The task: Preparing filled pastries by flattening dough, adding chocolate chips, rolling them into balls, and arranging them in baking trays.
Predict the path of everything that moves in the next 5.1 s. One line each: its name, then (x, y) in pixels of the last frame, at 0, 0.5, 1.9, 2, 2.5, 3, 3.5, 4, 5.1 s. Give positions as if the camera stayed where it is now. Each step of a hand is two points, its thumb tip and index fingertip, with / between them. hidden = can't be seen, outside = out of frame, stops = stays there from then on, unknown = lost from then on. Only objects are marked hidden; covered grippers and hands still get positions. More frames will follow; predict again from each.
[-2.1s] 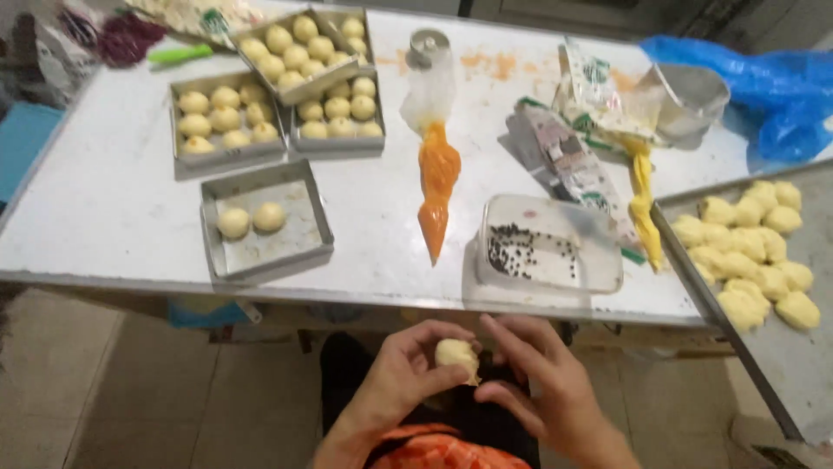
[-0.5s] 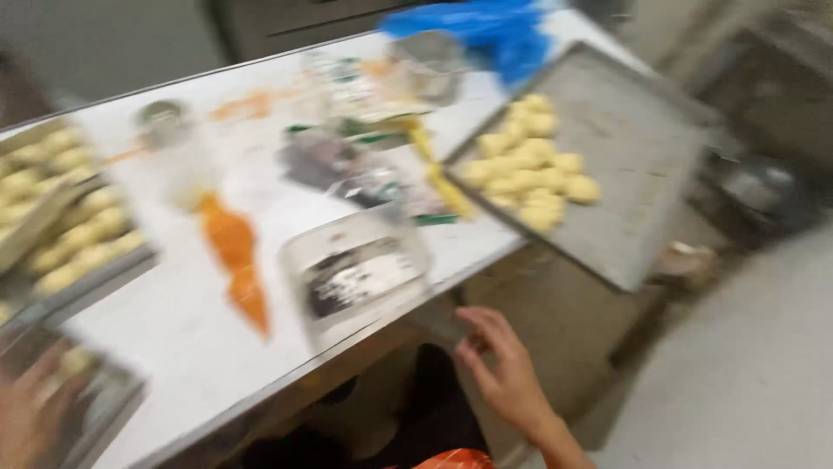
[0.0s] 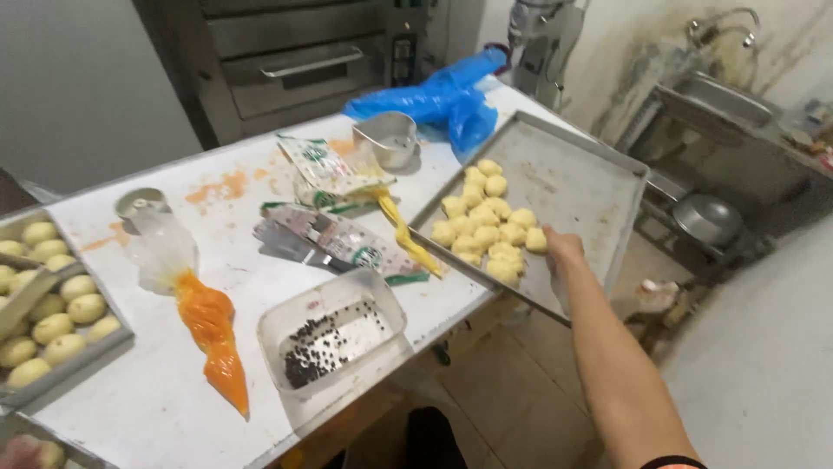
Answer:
dough ball: (536, 240) (603, 221) (347, 447) (335, 457) (347, 465) (343, 445) (297, 394) (290, 385) (291, 342)
right hand: (545, 229)/(558, 240) (592, 227)/(608, 205) (356, 450)/(355, 412) outside/(333, 442) outside/(349, 466) outside/(347, 439) (347, 333)/(350, 317) (324, 367)/(310, 365) (344, 326)/(329, 312)

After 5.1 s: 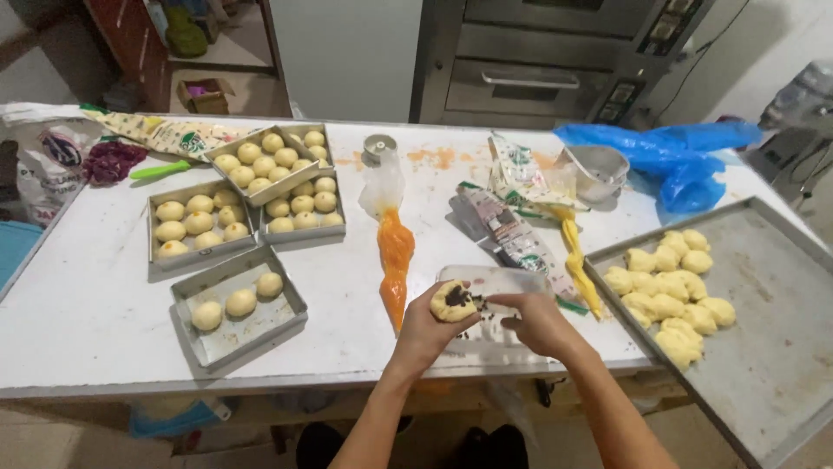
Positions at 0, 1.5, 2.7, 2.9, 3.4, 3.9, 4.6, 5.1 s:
dough ball: (452, 302) (447, 360) (435, 425) (432, 420) (420, 425) (408, 415) (281, 308) (281, 310)
dough ball: (677, 349) (677, 349) (677, 349) (677, 349) (677, 349) (677, 349) (677, 349) (670, 332)
left hand: (484, 327)/(468, 288) (464, 408)/(456, 326) (444, 432)/(445, 399) (432, 438)/(448, 394) (421, 441)/(441, 400) (404, 419)/(423, 390) (263, 309)/(245, 277) unknown
right hand: (499, 313)/(489, 295) (470, 358)/(474, 344) (448, 441)/(453, 408) (459, 438)/(449, 414) (450, 428)/(441, 416) (441, 418)/(433, 412) (643, 386)/(642, 363) (652, 337)/(707, 355)

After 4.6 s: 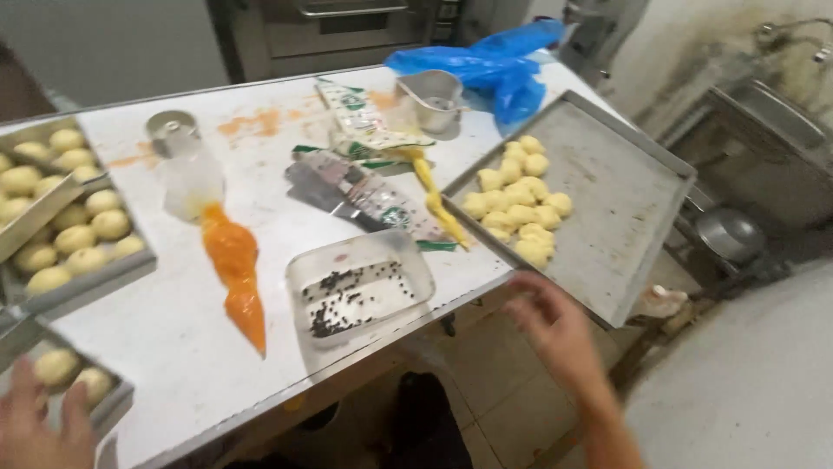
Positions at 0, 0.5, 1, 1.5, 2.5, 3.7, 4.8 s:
dough ball: (531, 254) (531, 236) (586, 245) (345, 385) (352, 419) (321, 285) (355, 272)
right hand: (512, 305)/(508, 283) (517, 248)/(560, 247) (577, 270)/(587, 238) (347, 412)/(362, 359) (361, 418)/(354, 415) (339, 301)/(349, 307) (346, 270)/(339, 254)

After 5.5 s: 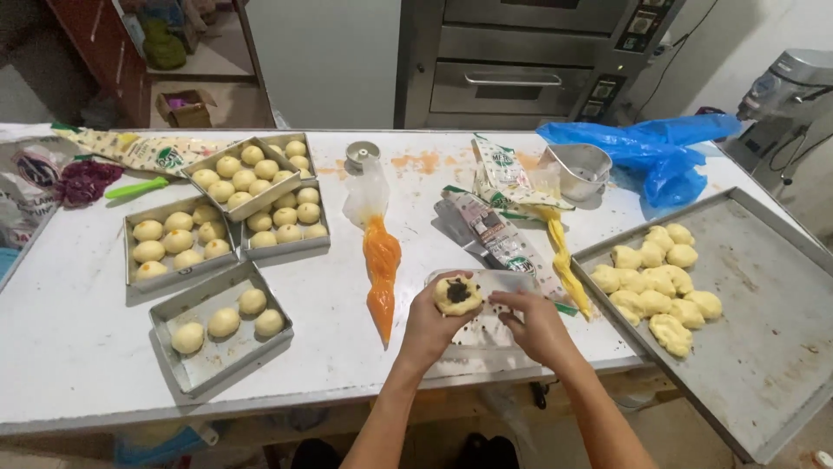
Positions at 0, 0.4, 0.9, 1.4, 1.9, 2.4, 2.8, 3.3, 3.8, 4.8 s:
dough ball: (457, 294) (454, 299) (463, 332) (450, 343) (429, 351) (443, 383) (437, 431) (421, 397) (430, 416) (230, 345)
left hand: (484, 318)/(472, 279) (484, 313)/(471, 285) (481, 344)/(472, 297) (452, 348)/(461, 326) (445, 344)/(427, 308) (430, 373)/(455, 359) (447, 418)/(445, 376) (425, 396)/(434, 373) (423, 433)/(450, 396) (238, 341)/(221, 339)
right hand: (498, 316)/(490, 301) (481, 308)/(473, 294) (465, 319)/(466, 309) (467, 346)/(470, 331) (449, 370)/(451, 352) (466, 382)/(462, 368) (452, 439)/(446, 417) (452, 417)/(450, 364) (458, 412)/(444, 400) (562, 405)/(557, 369)

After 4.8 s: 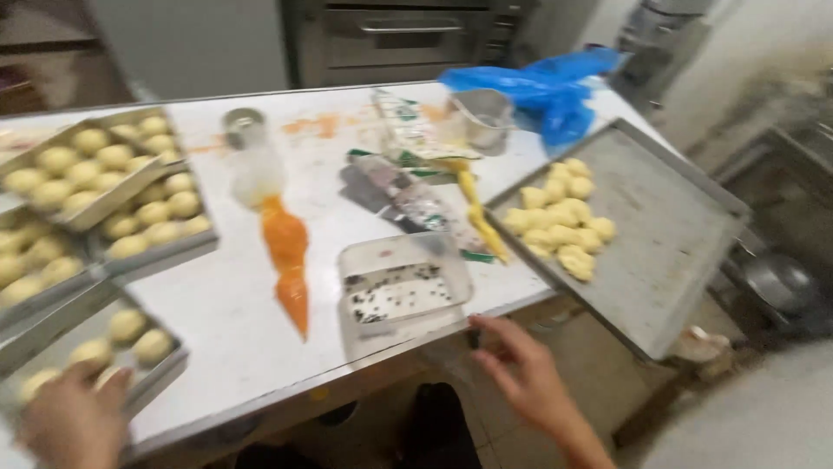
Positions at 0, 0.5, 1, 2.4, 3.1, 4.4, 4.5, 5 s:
dough ball: (575, 262) (575, 262) (657, 247) (366, 368) (353, 376) (340, 394) (332, 390) (361, 345)
right hand: (484, 353)/(475, 320) (594, 262)/(603, 271) (636, 245)/(654, 240) (384, 374)/(369, 366) (363, 386)/(363, 368) outside/(326, 419) (345, 464)/(325, 422) (405, 294)/(420, 291)

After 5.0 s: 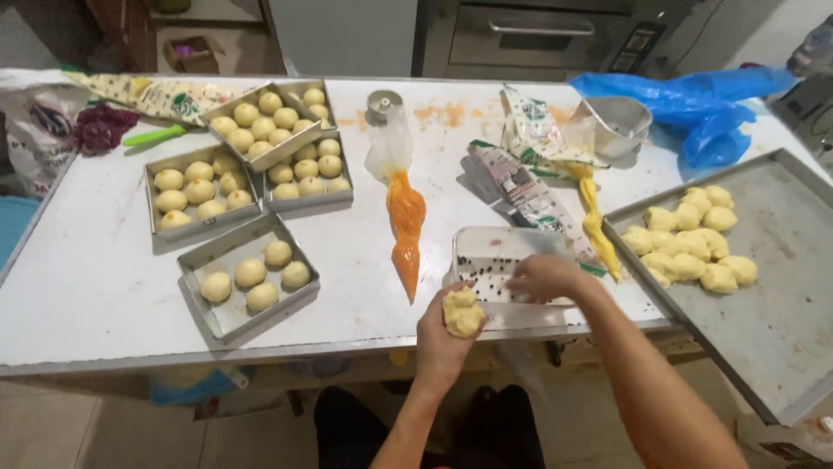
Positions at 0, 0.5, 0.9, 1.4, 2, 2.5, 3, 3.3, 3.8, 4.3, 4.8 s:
dough ball: (462, 311) (464, 293) (485, 270) (483, 266) (481, 284) (485, 289) (484, 324) (495, 328) (485, 326) (484, 360) (475, 350)
pinch of chocolate chips: hidden hidden hidden (486, 262) (484, 280) (484, 299) (483, 320) (485, 323) (487, 327) (486, 356) hidden
left hand: (488, 317)/(468, 283) (487, 302)/(464, 269) (502, 281)/(488, 251) (498, 273)/(495, 242) (500, 289)/(500, 257) (509, 298)/(509, 263) (504, 337)/(517, 277) (501, 351)/(501, 254) (501, 350)/(495, 307) (492, 369)/(480, 293) (475, 349)/(483, 331)
right hand: (505, 280)/(518, 281) (474, 299)/(455, 293) (496, 259)/(492, 244) (516, 250)/(519, 246) (494, 281)/(490, 276) (512, 298)/(508, 281) (502, 320)/(499, 305) (490, 337)/(498, 305) (501, 337)/(522, 315) (504, 343)/(485, 305) (494, 358)/(482, 342)

